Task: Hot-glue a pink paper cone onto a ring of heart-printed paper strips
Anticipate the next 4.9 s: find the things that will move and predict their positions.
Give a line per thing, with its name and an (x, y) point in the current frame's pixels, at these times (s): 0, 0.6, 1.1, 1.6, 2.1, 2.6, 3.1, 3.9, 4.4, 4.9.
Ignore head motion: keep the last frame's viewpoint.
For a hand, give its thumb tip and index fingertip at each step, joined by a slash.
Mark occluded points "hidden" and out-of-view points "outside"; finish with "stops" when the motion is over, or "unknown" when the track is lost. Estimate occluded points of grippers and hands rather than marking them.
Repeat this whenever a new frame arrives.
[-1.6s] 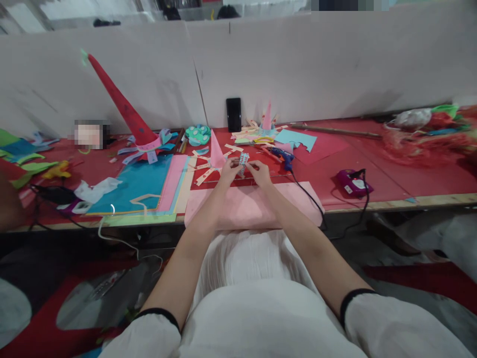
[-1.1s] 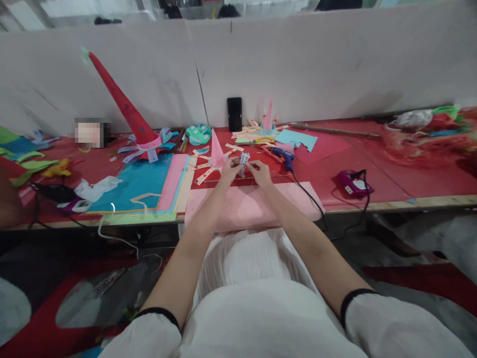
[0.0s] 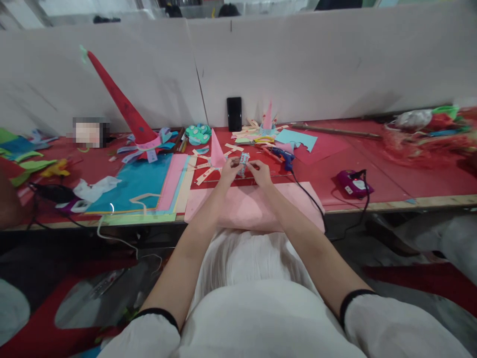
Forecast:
left hand: (239, 157)/(239, 154) (239, 156)/(239, 154) (240, 160)/(240, 159) (240, 164)/(240, 163) (239, 163)/(240, 162) (243, 166)/(242, 166) stops

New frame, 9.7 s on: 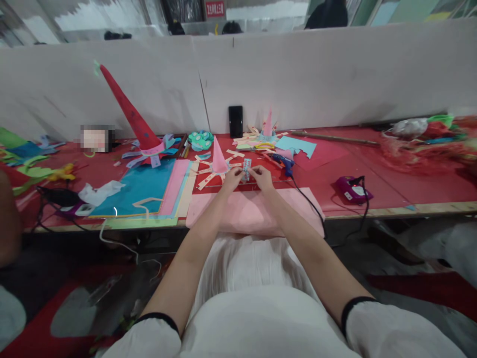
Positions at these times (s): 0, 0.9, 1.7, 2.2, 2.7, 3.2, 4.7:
left hand: (244, 172)/(244, 174) (245, 171)/(244, 174) (243, 171)/(243, 173) (242, 170)/(242, 174) (243, 170)/(242, 174) (242, 170)/(242, 173) (239, 160)/(241, 160)

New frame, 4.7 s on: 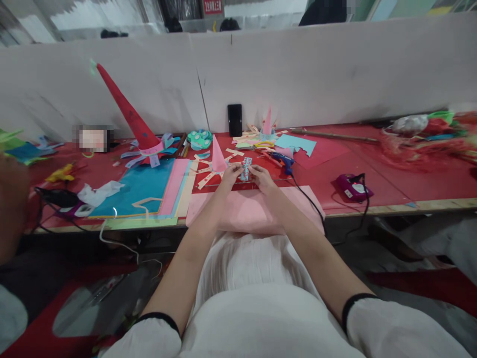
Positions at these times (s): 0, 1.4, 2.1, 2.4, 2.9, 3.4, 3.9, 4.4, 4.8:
left hand: (239, 159)/(241, 159) (242, 168)/(240, 169) (246, 168)/(242, 171) stops

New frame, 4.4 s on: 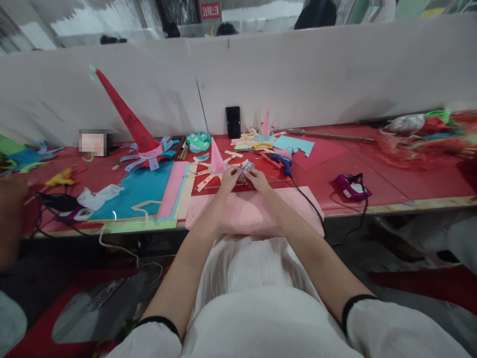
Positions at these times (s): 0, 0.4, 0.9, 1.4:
left hand: (240, 169)/(240, 173) (243, 170)/(242, 173) (227, 162)/(226, 158) (217, 164)/(197, 155)

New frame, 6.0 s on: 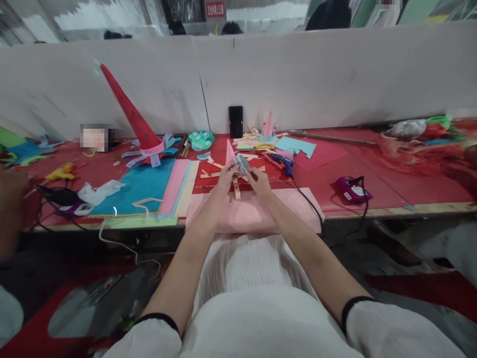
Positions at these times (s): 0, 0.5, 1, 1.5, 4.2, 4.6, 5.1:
light blue heart-printed paper ring: (242, 164) (253, 163) (264, 152) (256, 155) (241, 171) stops
pink paper cone with cream strips: (230, 159) (232, 162) (234, 162) (236, 163) (239, 161) stops
left hand: (237, 162)/(236, 160) (227, 159)/(226, 159) unknown
right hand: (245, 173)/(245, 174) (253, 166)/(253, 169) (263, 163)/(264, 158) (258, 166)/(256, 162) (247, 174)/(244, 172) stops

